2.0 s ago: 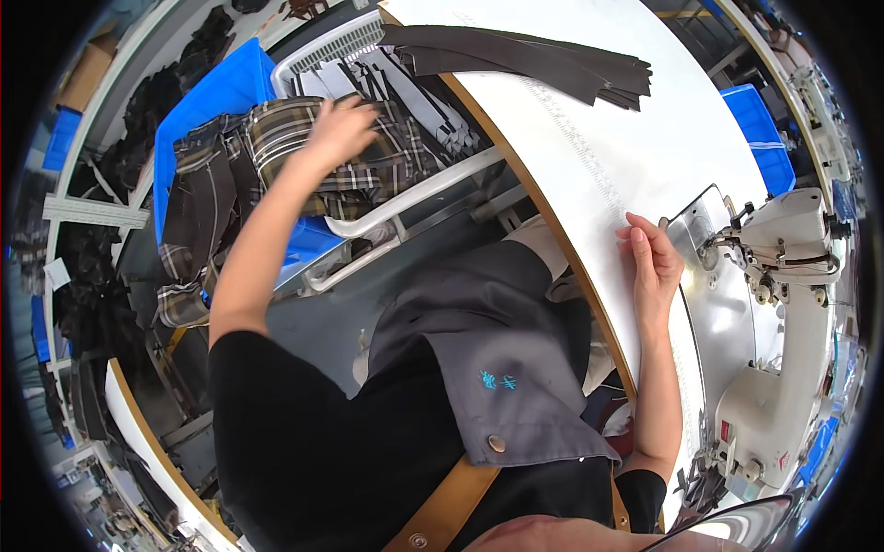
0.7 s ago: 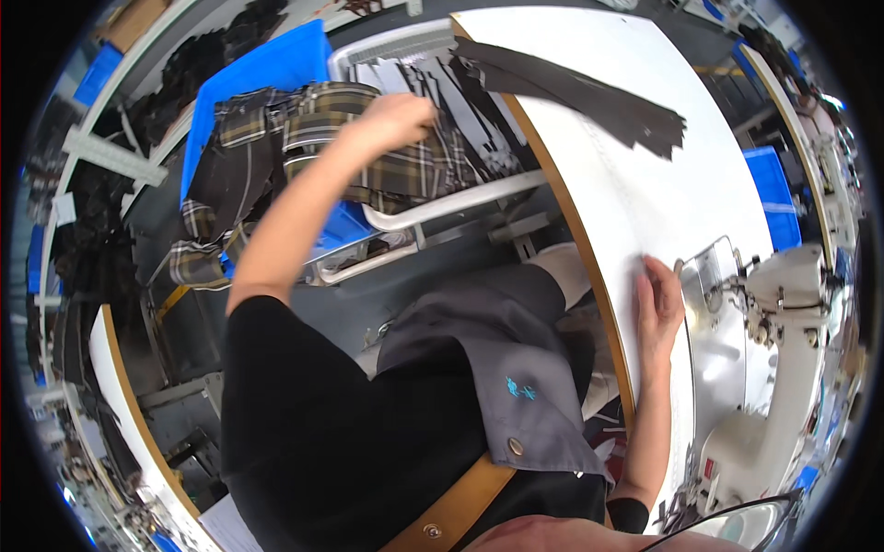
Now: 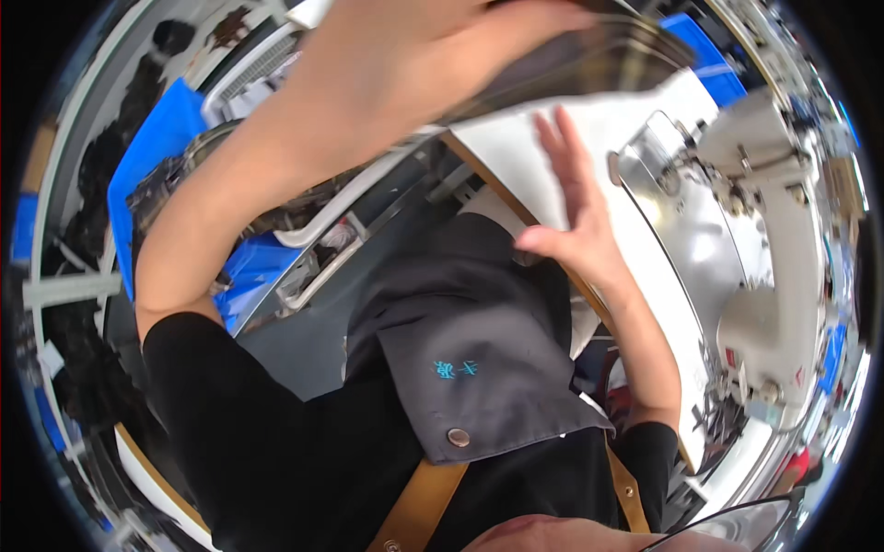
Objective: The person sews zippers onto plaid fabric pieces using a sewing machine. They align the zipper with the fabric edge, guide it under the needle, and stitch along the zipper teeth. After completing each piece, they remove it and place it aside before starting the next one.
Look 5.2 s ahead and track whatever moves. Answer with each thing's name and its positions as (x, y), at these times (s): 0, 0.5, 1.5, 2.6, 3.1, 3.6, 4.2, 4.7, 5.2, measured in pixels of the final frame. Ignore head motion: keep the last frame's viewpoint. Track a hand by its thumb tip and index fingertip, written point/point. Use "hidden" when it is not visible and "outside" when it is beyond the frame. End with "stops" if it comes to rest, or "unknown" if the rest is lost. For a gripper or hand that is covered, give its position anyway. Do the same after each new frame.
plaid fabric piece: (587, 62) (649, 179) (611, 221) (605, 211) (616, 212) (623, 211) (623, 211) (605, 224) (607, 223)
dark zipper with metal teeth: hidden hidden hidden hidden (727, 428) (671, 279) (647, 242) (626, 240) (624, 236)
left hand: outside (748, 35)/(764, 22) (622, 191)/(641, 176) (607, 181)/(631, 168) (614, 179)/(634, 171) (586, 316)/(586, 310) (612, 307)/(615, 317) (636, 182)/(648, 180) (632, 183)/(645, 182)
right hand: (522, 212)/(561, 128) (702, 192)/(713, 173) (664, 235)/(664, 210) (695, 384)/(703, 373) (726, 430)/(744, 414) (688, 287)/(708, 262) (657, 225)/(673, 193) (661, 218)/(664, 201) (653, 211)/(657, 197)

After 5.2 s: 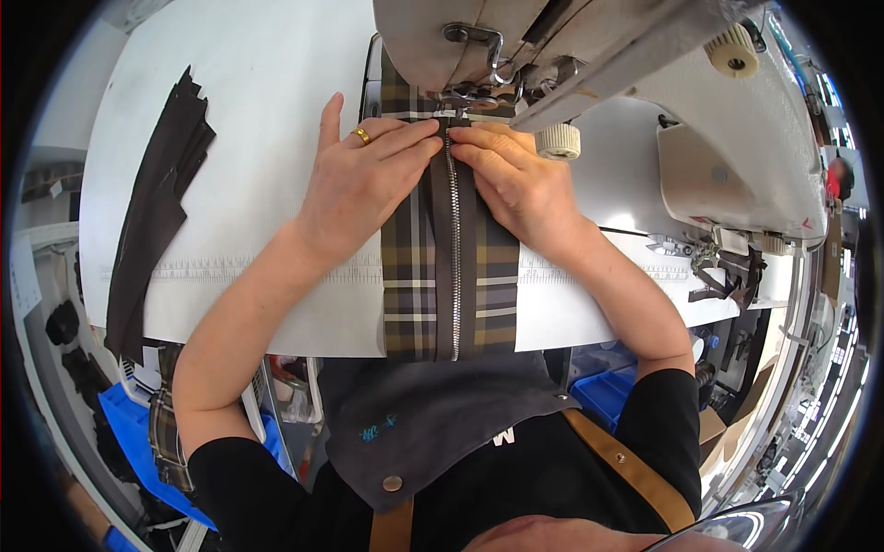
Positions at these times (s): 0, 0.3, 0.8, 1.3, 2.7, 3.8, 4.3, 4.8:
plaid fabric piece: (431, 228) (434, 226) (438, 207) (439, 210) (479, 244) stops
dark brown fabric strip: hidden hidden (140, 234) (150, 208) (393, 261) (394, 254) stops
left hand: (415, 162)/(429, 144) (419, 164)/(432, 144) (413, 167)/(438, 145) (149, 225)/(136, 211) (394, 176)/(431, 140) (406, 167)/(435, 142) (391, 173)/(439, 142) (389, 177)/(441, 136)
right hand: (470, 165)/(459, 147) (472, 161)/(462, 143) (472, 166)/(466, 141) (464, 165)/(462, 142) (459, 175)/(458, 147) (461, 181)/(460, 150) stops

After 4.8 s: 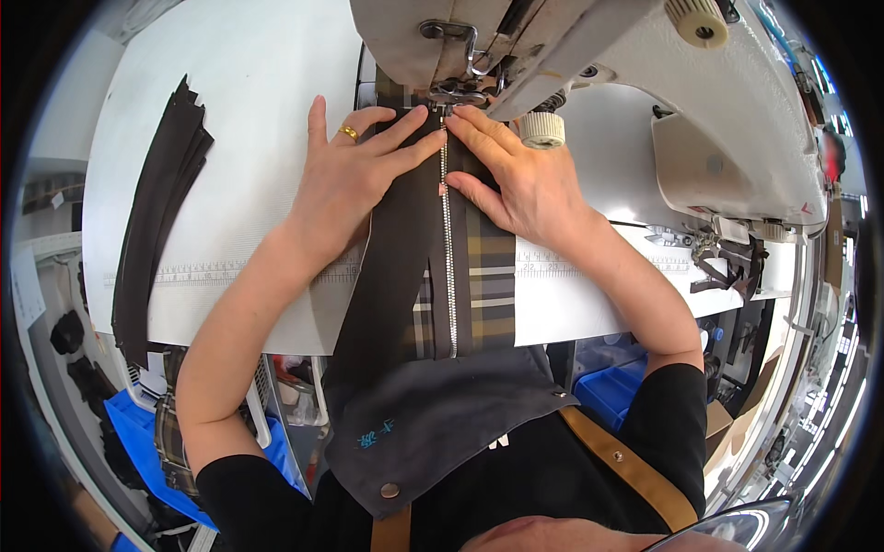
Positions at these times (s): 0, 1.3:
left hand: (385, 176)/(435, 134) (403, 171)/(438, 128)
right hand: (452, 181)/(460, 130) (545, 174)/(548, 130)

